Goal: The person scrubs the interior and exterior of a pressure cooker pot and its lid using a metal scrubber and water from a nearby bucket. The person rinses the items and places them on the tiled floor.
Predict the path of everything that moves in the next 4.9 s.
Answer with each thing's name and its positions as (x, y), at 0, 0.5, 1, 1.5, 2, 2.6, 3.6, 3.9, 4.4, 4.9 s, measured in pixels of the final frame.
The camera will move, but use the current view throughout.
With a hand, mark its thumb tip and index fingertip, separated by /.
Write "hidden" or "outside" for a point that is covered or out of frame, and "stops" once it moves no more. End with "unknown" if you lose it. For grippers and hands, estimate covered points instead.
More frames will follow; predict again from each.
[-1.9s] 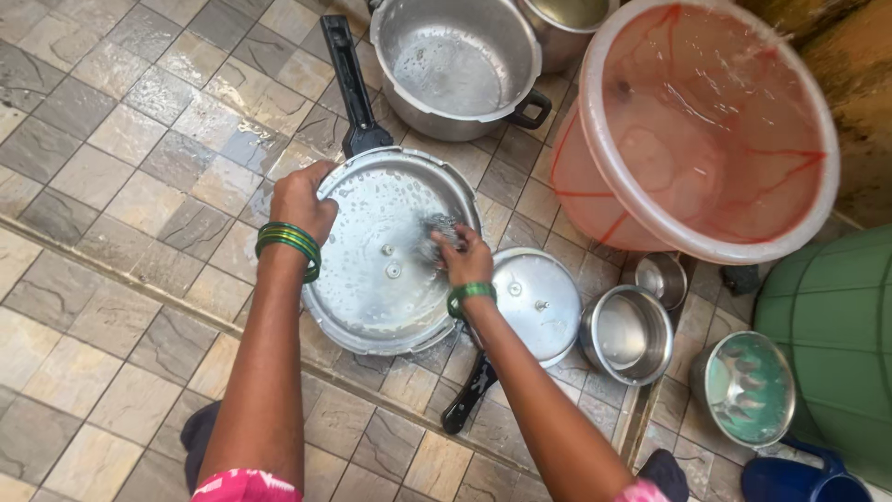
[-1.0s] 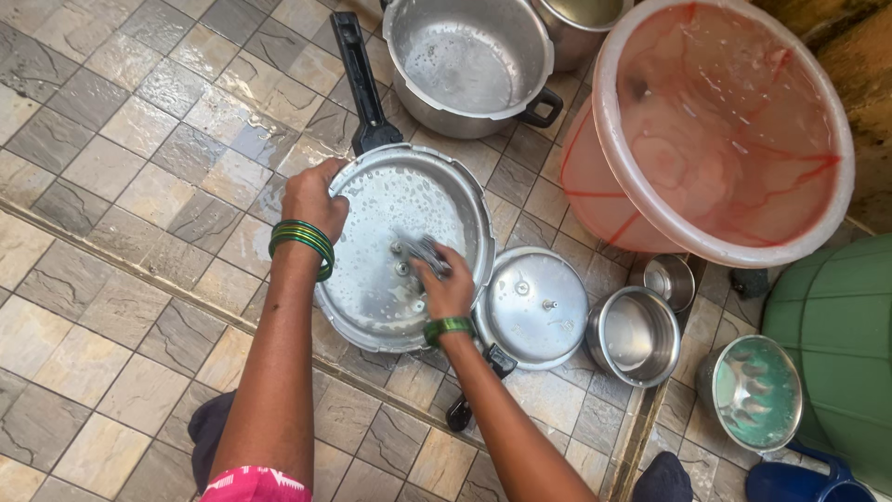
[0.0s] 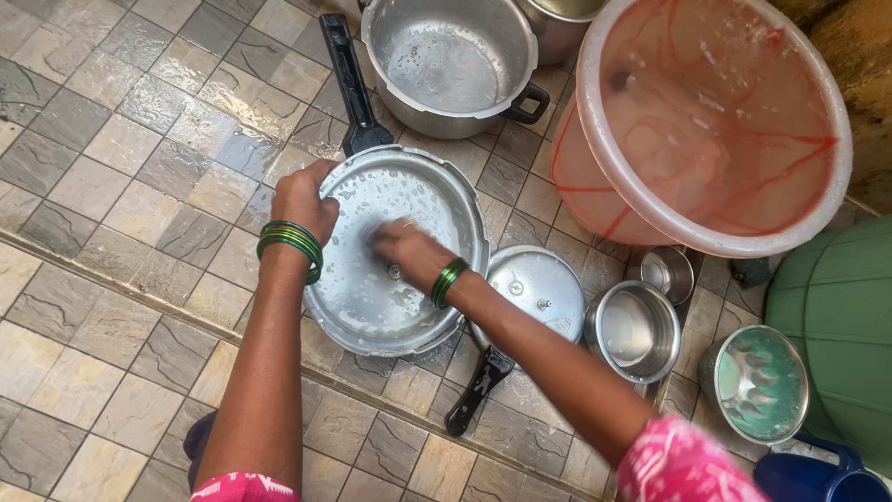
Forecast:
large pressure cooker lid with black handle: (394, 251) (399, 234) (396, 237) (396, 238) (396, 238) (390, 226) (393, 228) (395, 231) (395, 228) (384, 230)
steel wool scrubber: (376, 240) (437, 240) (385, 230) (401, 236) (382, 238) (403, 212) (313, 306) (356, 298) (383, 315) (372, 321)
left hand: (326, 199)/(339, 167) (322, 194)/(330, 160) (325, 193)/(334, 162) (323, 194)/(334, 164) (326, 193)/(336, 165) (314, 189)/(320, 160) (310, 206)/(309, 173) (310, 207)/(312, 177) (306, 210)/(301, 177) (292, 201)/(298, 162)
right hand: (394, 261)/(375, 261) (430, 249)/(435, 225) (396, 238)/(388, 234) (401, 245)/(419, 227) (393, 241)/(377, 224) (386, 213)/(400, 208) (319, 312)/(324, 283) (360, 289)/(341, 281) (382, 326)/(388, 320) (377, 324)/(355, 317)

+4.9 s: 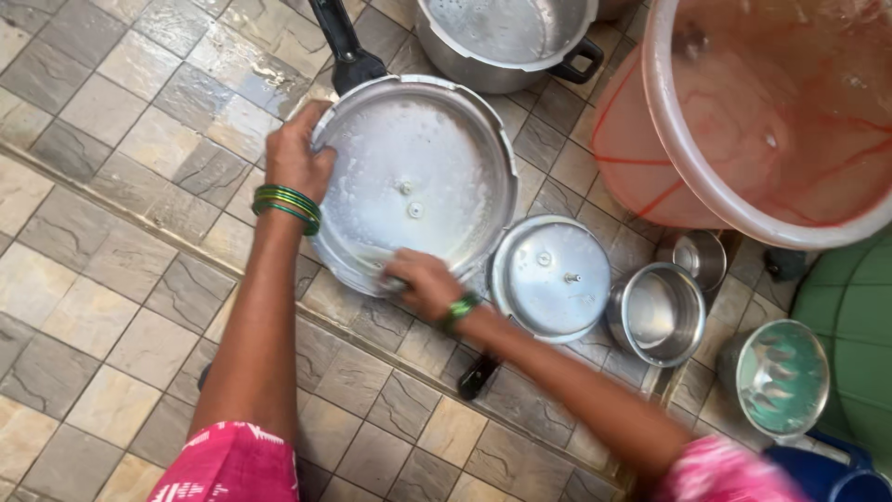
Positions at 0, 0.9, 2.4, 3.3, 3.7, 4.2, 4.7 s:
large pressure cooker lid with black handle: (413, 187) (440, 166) (428, 190) (442, 192) (455, 185) (434, 210) (437, 213)
steel wool scrubber: (392, 280) (497, 192) (371, 254) (424, 275) (375, 250) (475, 178) (456, 160)
left hand: (321, 147)/(329, 105) (399, 88)/(430, 61) (364, 129)/(381, 89) (385, 131)/(408, 98) (378, 126)/(405, 81) (361, 156)/(376, 100) (394, 141)/(375, 107)
right hand: (397, 284)/(375, 274) (507, 213)/(504, 210) (385, 274)/(398, 276) (423, 282)/(422, 268) (375, 275)/(372, 261) (487, 198)/(490, 193) (468, 183)/(465, 163)

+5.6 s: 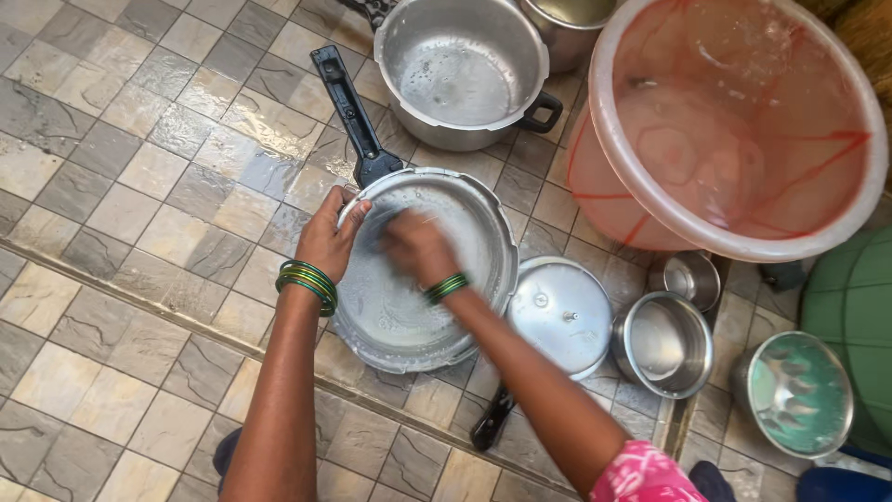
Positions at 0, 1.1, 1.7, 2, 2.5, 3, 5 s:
large pressure cooker lid with black handle: (421, 271) (425, 268) (420, 281) (416, 268) (431, 272) (418, 258) (383, 299)
steel wool scrubber: (386, 229) (373, 198) (386, 174) (311, 76) (361, 123) (357, 247) (704, 338)
left hand: (362, 203)/(351, 208) (344, 187)/(348, 188) (371, 203)/(345, 161) (375, 205)/(344, 145) (369, 212)/(341, 149) (371, 198)/(345, 142) (368, 370)/(371, 339)
right hand: (389, 248)/(389, 239) (367, 215)/(371, 190) (395, 211)/(393, 185) (327, 110)/(324, 89) (343, 140)/(349, 123) (374, 275)/(373, 261) (697, 339)/(733, 322)

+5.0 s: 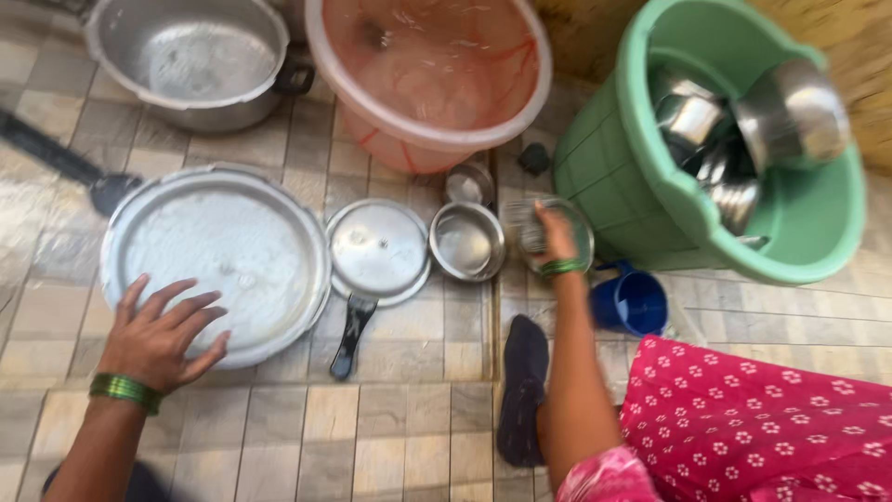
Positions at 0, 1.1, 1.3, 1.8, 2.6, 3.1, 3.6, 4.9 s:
large pressure cooker lid with black handle: (216, 265) (198, 198) (230, 180) (221, 163) (228, 171) (263, 188) (268, 203) (259, 188)
steel wool scrubber: (527, 226) (239, 198) (312, 122) (177, 149) (174, 167) (273, 166) hidden (330, 240)
small metal pressure cooker whistle weight: hidden hidden (272, 225) (271, 173) (270, 177) (288, 187) hidden hidden
left hand: (222, 330)/(216, 303) (259, 227)/(222, 221) (196, 162)/(168, 181) (136, 84)/(150, 115) (113, 106)/(128, 111) (178, 128)/(184, 125) (185, 167)/(185, 164) (309, 231)/(323, 229)
right hand: (520, 228)/(544, 207) (283, 203)/(261, 164) (296, 159)/(287, 124) (189, 178)/(167, 119) (208, 220)/(167, 187) (294, 200)/(270, 167) (261, 180)/(265, 179) (326, 229)/(338, 222)

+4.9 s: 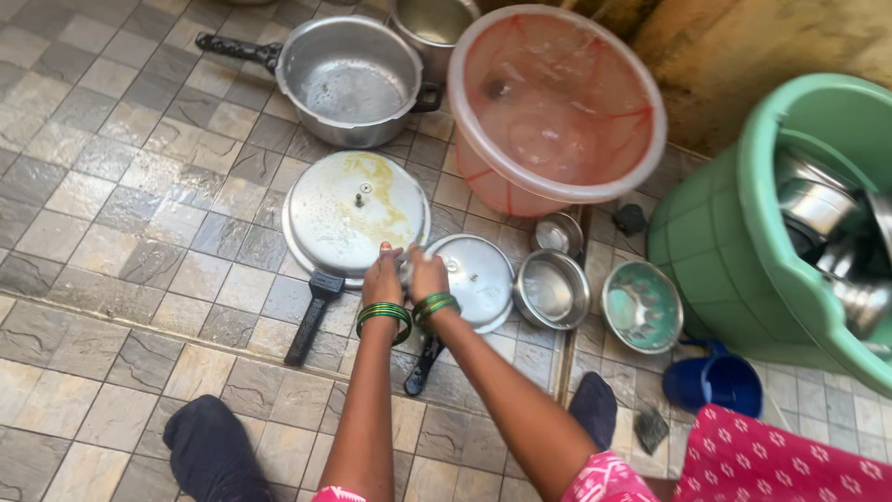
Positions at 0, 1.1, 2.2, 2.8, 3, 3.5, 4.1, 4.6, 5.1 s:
steel wool scrubber: (407, 265) (431, 244) (409, 208) (389, 227) (381, 207) (389, 237) (374, 216) (379, 211) (368, 202)
small metal pressure cooker whistle weight: hidden (404, 258) (393, 221) (374, 209) (371, 220) (370, 221) (369, 222) (365, 218) (361, 213)
left hand: (391, 254)/(401, 254) (400, 247)/(411, 243) (384, 227)/(381, 217) (372, 221)/(367, 208) (369, 221)/(370, 217) (376, 217)/(373, 212) (368, 226)/(364, 211) (367, 222)/(364, 211) (360, 217)/(358, 203)
right hand: (407, 254)/(416, 250) (441, 246)/(457, 231) (419, 196)/(401, 218) (409, 200)/(405, 209) (400, 195)/(395, 199) (391, 218)/(395, 213) (391, 197)/(388, 215) (395, 194)/(379, 211) (378, 195)/(383, 207)

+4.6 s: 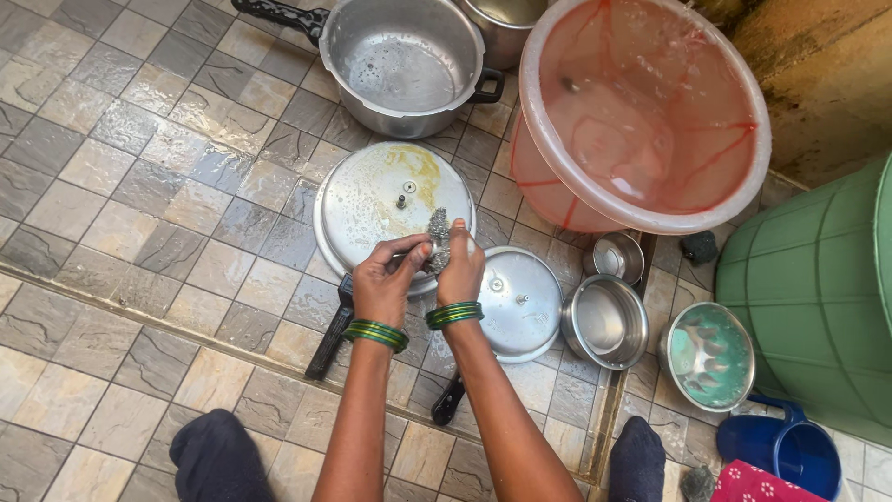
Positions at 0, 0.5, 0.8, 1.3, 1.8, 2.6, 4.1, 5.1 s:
large pressure cooker lid with black handle: (394, 215) (394, 215) (394, 215) (394, 215) (394, 215) (394, 215) (404, 228) (360, 213)
steel wool scrubber: (438, 240) (428, 231) (425, 241) (454, 251) (401, 263) (441, 250) (432, 230) (673, 330)
small metal pressure cooker whistle weight: (422, 247) (419, 243) (414, 241) (396, 241) (388, 253) (602, 150) hidden hidden
left hand: (424, 254)/(421, 239) (418, 249)/(416, 231) (414, 244)/(409, 230) (386, 237)/(407, 232) (375, 234)/(377, 237) (616, 151)/(612, 117) (405, 302)/(342, 270) (368, 295)/(296, 280)
right hand: (460, 224)/(436, 238) (441, 225)/(443, 237) (435, 226)/(434, 234) (468, 223)/(456, 235) (419, 240)/(421, 242) (474, 247)/(461, 253) (437, 247)/(434, 217) (680, 344)/(685, 332)

